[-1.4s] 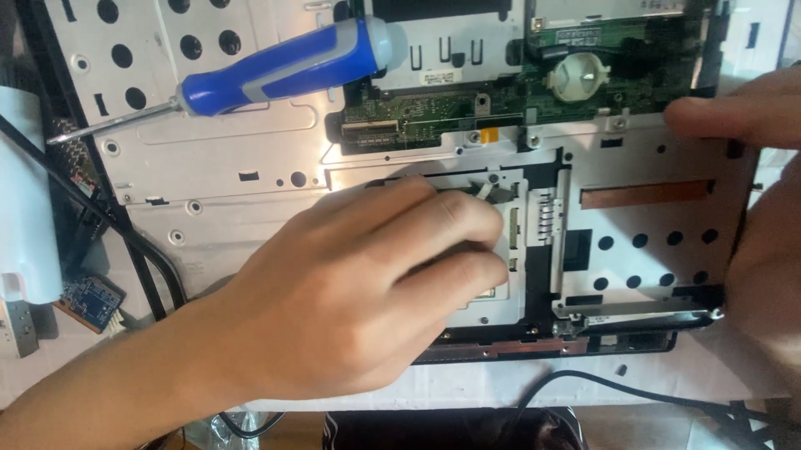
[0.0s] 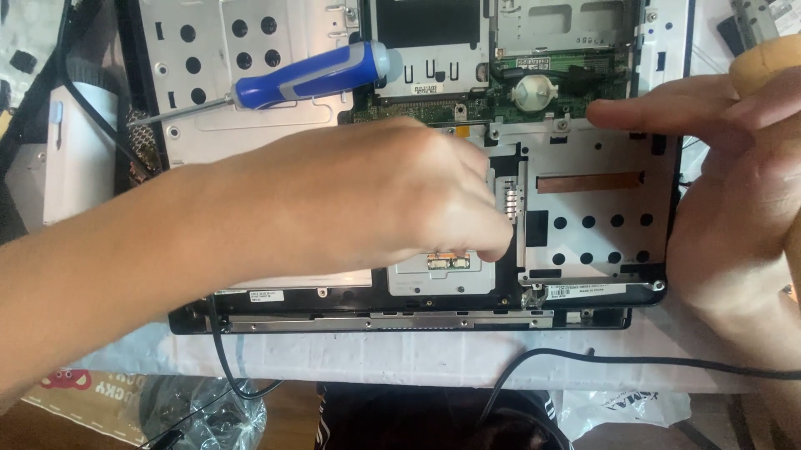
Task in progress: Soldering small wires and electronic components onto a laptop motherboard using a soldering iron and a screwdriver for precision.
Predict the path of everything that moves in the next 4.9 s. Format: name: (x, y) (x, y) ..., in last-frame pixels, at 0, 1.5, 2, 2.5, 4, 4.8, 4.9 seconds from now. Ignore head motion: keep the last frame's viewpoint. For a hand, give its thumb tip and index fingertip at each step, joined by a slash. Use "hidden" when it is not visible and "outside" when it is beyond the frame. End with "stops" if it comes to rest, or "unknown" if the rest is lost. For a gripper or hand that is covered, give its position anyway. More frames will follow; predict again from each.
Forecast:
thin white ribbon cable: hidden (455, 186) (455, 186) (460, 179) (452, 169) (448, 178) (448, 179)
left hand: (443, 222)/(406, 257) (471, 267)/(512, 250) (454, 267)/(471, 237) (475, 265)/(462, 239) (445, 233)/(445, 207) (436, 217)/(432, 220) (431, 212)/(429, 222)
right hand: (790, 155)/(725, 111) (796, 125)/(732, 108) (795, 128)/(730, 101) (787, 145)/(724, 113) (619, 213)/(620, 115) (626, 166)/(619, 114) (644, 178)/(621, 116)

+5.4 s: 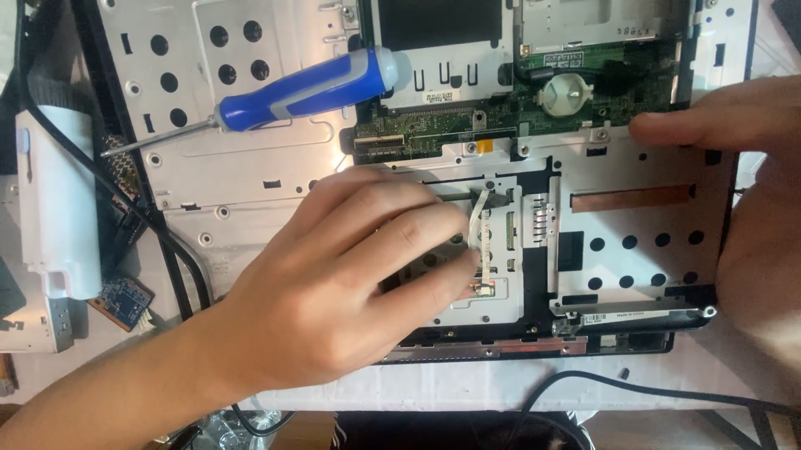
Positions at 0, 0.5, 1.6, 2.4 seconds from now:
left hand: (467, 252)/(456, 265) (481, 279)/(469, 271) (474, 301)/(450, 270) (448, 265)/(439, 287)
right hand: (652, 208)/(662, 117) (681, 179)/(662, 118) (685, 195)/(661, 122) (664, 185)/(658, 110)

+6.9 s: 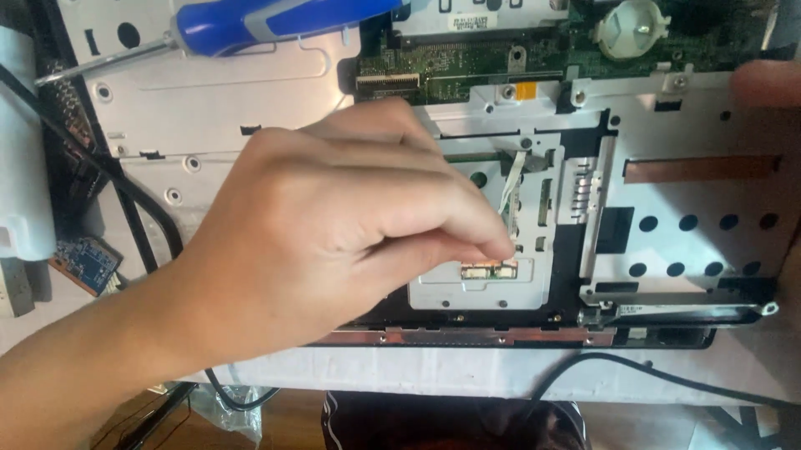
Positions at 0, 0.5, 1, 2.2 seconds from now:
thin white ribbon cable: (509, 190) (507, 206) (502, 227) (512, 222)
left hand: (502, 250)/(506, 249) (472, 226)/(459, 280) (419, 238)/(434, 290) (446, 252)/(452, 292)

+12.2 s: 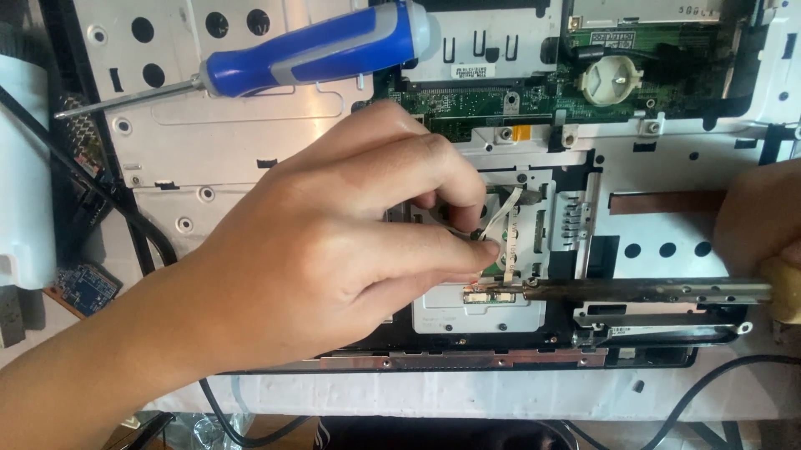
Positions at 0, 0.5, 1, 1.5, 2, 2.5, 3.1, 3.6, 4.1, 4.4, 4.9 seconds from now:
soldering iron with wooden handle: hidden hidden (750, 287) (763, 313) (762, 319) (754, 306) (756, 307) (752, 303) (757, 305) (750, 292) (751, 293)
thin white ribbon cable: (499, 214) (504, 218) (500, 244) (497, 260) (497, 260) (495, 269) (496, 265) stops
left hand: (492, 259)/(479, 268) (496, 262)/(483, 271) (479, 304)/(485, 297) (472, 323)/(478, 316) (473, 323)/(480, 311) (473, 326)/(482, 322) (473, 323)/(477, 322) (474, 322)/(472, 324) (471, 321)/(481, 318) stops

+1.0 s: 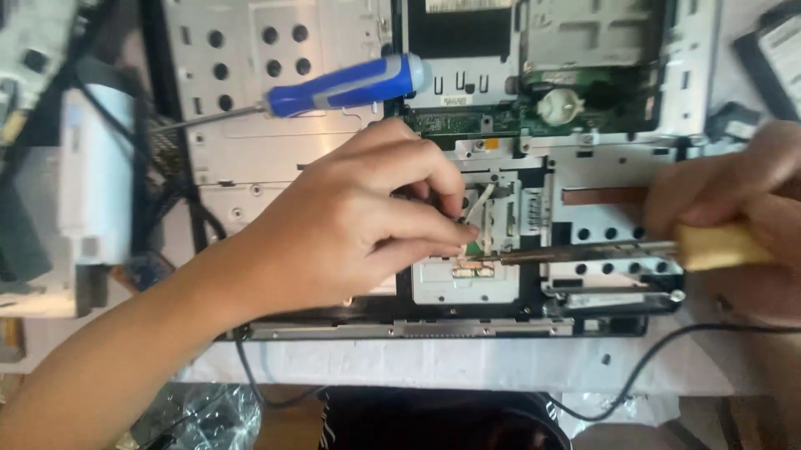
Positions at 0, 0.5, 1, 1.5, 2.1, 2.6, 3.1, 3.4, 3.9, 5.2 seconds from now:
thin white ribbon cable: (478, 204) (476, 214) (476, 214) (473, 219) (474, 217) (474, 216) (473, 215) stops
left hand: (463, 251)/(468, 245) (458, 266)/(462, 260) (459, 266)/(464, 257) (459, 267)/(465, 264) (459, 265)/(461, 265) (459, 263)/(458, 266) (457, 263)/(465, 261) (456, 263)/(463, 260) (458, 261)/(461, 261) (460, 254)/(456, 256)
right hand: (719, 265)/(686, 213) (755, 215)/(703, 227) (745, 219)/(701, 232) (744, 212)/(698, 224) (748, 213)/(698, 224) (745, 209)/(708, 230) (744, 206)/(708, 224) (740, 202)/(704, 219) (740, 197)/(710, 216) (657, 252)/(686, 212)

